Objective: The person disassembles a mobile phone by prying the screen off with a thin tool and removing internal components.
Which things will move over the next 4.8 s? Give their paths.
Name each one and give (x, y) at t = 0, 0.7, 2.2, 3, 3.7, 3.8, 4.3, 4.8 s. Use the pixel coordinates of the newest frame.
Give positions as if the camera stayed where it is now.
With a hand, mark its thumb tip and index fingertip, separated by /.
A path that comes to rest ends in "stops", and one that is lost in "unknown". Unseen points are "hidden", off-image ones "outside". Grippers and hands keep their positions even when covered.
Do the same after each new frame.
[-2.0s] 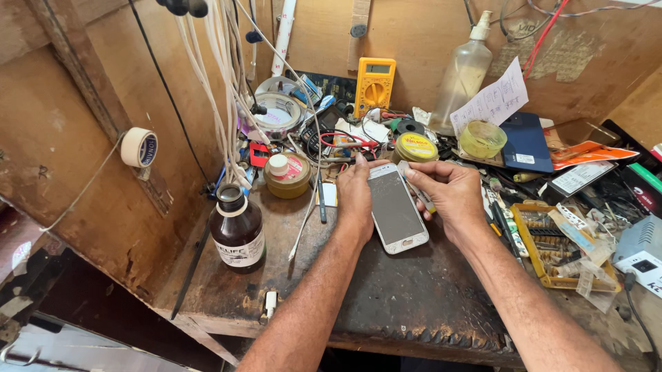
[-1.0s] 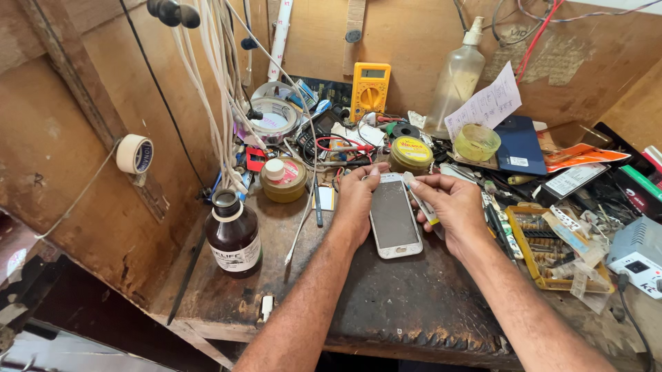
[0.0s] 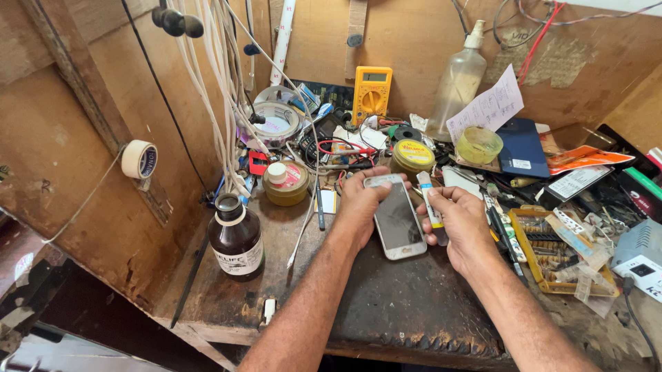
thin pry tool with blue and yellow handle: (432, 209) (431, 202) (435, 193) (425, 191) stops
left hand: (387, 186)/(386, 169) (387, 178)/(389, 166) (391, 175)/(423, 200) stops
right hand: (429, 191)/(427, 197) (417, 206)/(420, 216) (432, 200)/(434, 185) (431, 204)/(427, 188) stops

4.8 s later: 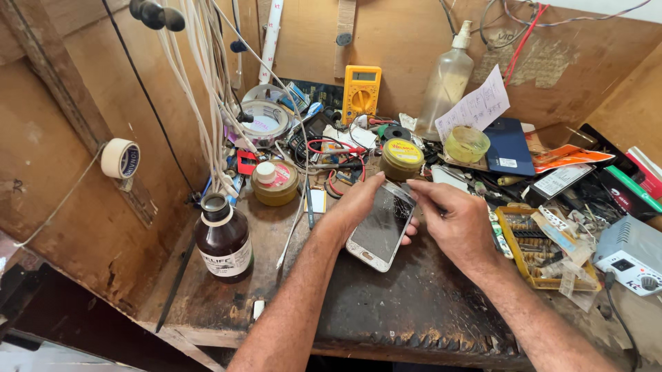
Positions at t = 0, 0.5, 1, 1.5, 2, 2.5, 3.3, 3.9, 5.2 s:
thin pry tool with blue and yellow handle: (411, 190) (408, 190) (406, 189) (404, 188) (402, 187) (429, 203) (401, 184) (396, 186) (435, 206)
right hand: (417, 198)/(412, 181) (414, 198)/(410, 183) (410, 202)/(403, 184) (406, 204)/(401, 184) (409, 193)/(406, 181) (414, 190)/(409, 186) (408, 188)/(405, 178) (405, 190)/(400, 178) (412, 192)/(406, 187)

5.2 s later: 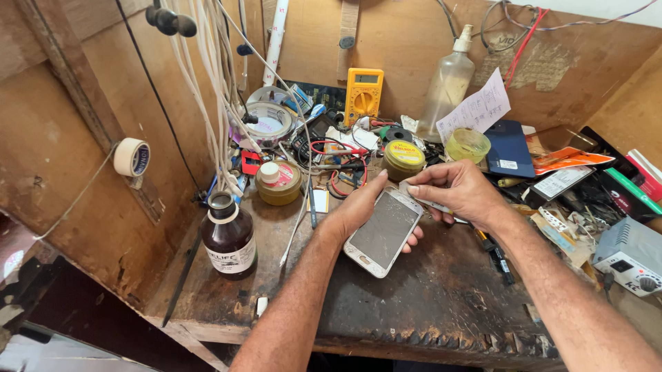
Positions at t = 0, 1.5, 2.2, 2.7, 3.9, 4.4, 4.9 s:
white smartphone with cracked screen: (384, 231) (381, 192) (403, 182) (402, 187) (404, 186) (378, 188) (380, 198)
thin pry tool with blue and yellow handle: (437, 206) (423, 219) (454, 198) (454, 201) (456, 202) (447, 223) (432, 232)
left hand: (384, 173)/(419, 208) (342, 150)/(368, 162) (382, 184)/(371, 151) (374, 168)/(376, 161) (386, 176)/(379, 158) (366, 168)/(359, 154) (378, 180)/(378, 160)
right hand: (414, 192)/(408, 187) (393, 218)/(406, 208) (437, 195)/(436, 203) (434, 200)/(434, 206) (439, 199)/(437, 206) (449, 200)/(446, 191) (429, 208)/(430, 198)

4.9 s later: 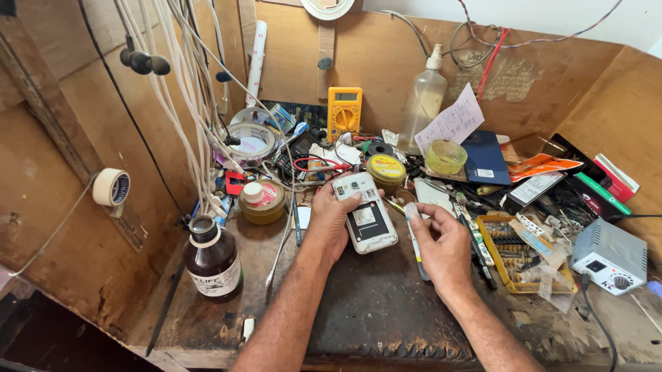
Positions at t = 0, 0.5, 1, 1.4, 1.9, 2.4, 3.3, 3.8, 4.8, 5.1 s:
white smartphone with cracked screen: (364, 212) (368, 215) (370, 216) (369, 215) (369, 215) (370, 215) (366, 210) (375, 203) (378, 212) (379, 214)
thin pry tool with blue and yellow handle: (417, 242) (415, 243) (414, 244) (413, 244) (413, 244) (413, 244) (404, 229) (410, 221) (421, 208) (407, 206)
left hand: (361, 194)/(361, 175) (367, 197)/(365, 173) (370, 198)/(369, 172) (368, 197)/(369, 172) (368, 200)/(369, 169) (370, 197)/(371, 168) (323, 168)/(350, 164) (355, 181)/(351, 167) (354, 192)/(353, 180) (357, 192)/(360, 178)
right hand: (412, 218)/(413, 209) (410, 218)/(412, 210) (408, 219)/(410, 211) (408, 220)/(409, 212) (407, 220)/(409, 211) (407, 221)/(409, 212) (363, 254)/(397, 203) (393, 219)/(396, 211) (419, 217)/(421, 197) (407, 212)/(408, 192)

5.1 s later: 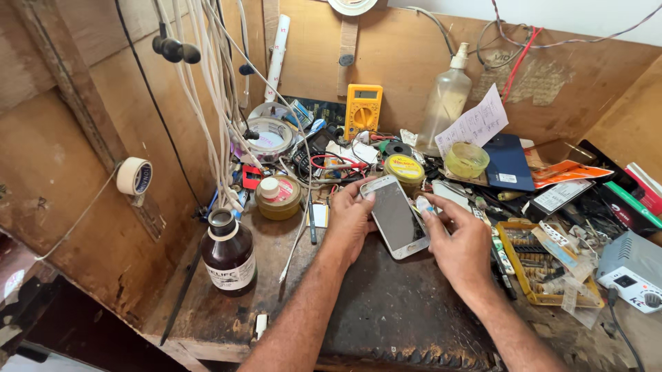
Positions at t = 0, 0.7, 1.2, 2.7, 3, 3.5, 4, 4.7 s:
thin pry tool with blue and yellow handle: (425, 209) (412, 189) (409, 188) (419, 209) (421, 209) (430, 212) stops
right hand: (425, 215)/(427, 195) (412, 191)/(416, 176) (409, 190)/(409, 179) (411, 196)/(408, 191) (412, 195)/(408, 191) (416, 195)/(410, 190) (415, 192)/(406, 187) (410, 190)/(402, 186)

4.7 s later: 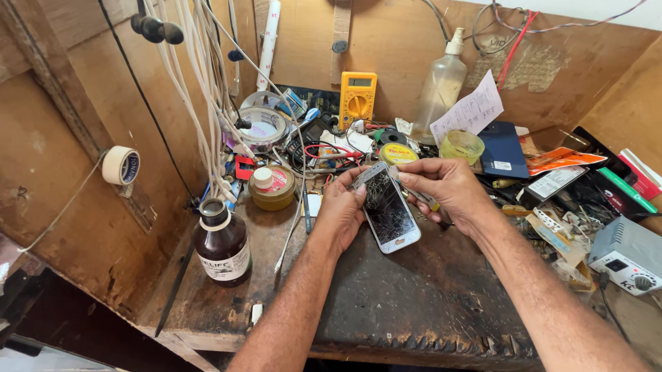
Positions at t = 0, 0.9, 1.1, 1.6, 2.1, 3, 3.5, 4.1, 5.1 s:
thin pry tool with blue and yellow handle: (424, 197) (423, 200) (424, 201) (423, 200) (424, 200) (423, 206) (425, 209) (418, 207) (425, 217)
right hand: (405, 178)/(397, 174) (401, 179)/(395, 173) (399, 178)/(393, 174) (399, 179)/(392, 174) (399, 179)/(392, 174) (404, 193)/(399, 189) (410, 199)/(403, 192) (413, 206)/(410, 198) (419, 214)/(418, 209)

